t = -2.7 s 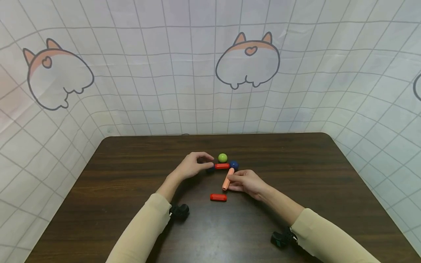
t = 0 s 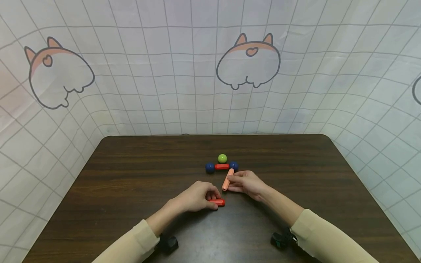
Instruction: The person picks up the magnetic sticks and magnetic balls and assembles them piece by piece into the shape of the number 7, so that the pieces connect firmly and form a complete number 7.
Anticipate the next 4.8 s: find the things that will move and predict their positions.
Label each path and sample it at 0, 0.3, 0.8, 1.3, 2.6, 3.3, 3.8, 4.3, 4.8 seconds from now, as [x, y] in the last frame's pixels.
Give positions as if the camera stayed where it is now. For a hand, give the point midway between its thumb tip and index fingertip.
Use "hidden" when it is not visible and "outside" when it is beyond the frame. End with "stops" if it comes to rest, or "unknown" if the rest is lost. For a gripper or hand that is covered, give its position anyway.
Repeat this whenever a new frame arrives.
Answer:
left hand: [219, 200] [219, 201] [218, 196] [218, 195] [222, 193] [221, 181] [220, 170] [219, 161] [218, 157]

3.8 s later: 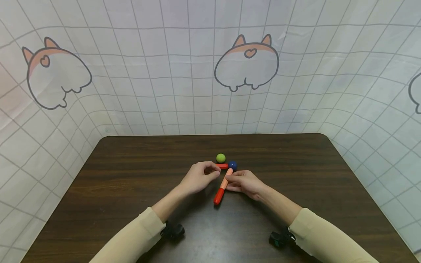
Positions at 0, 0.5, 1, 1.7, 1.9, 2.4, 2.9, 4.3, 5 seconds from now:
green magnetic ball: [221, 159] [221, 159] [221, 159] [221, 159] [221, 158] [221, 158] [218, 157] [204, 157] [202, 167]
left hand: [219, 170] [217, 161] [217, 157] [219, 154] [220, 155] [223, 155] [220, 155] [206, 155] [205, 164]

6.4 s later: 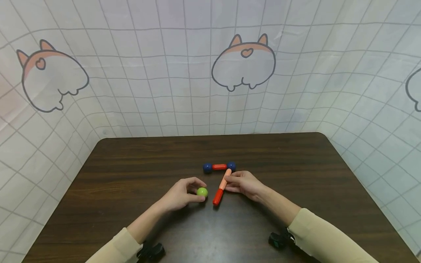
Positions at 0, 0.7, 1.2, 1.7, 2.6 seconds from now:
green magnetic ball: [202, 193] [204, 203] [205, 207] [209, 209] [212, 210]
left hand: [206, 190] [206, 200] [207, 203] [211, 205] [214, 206]

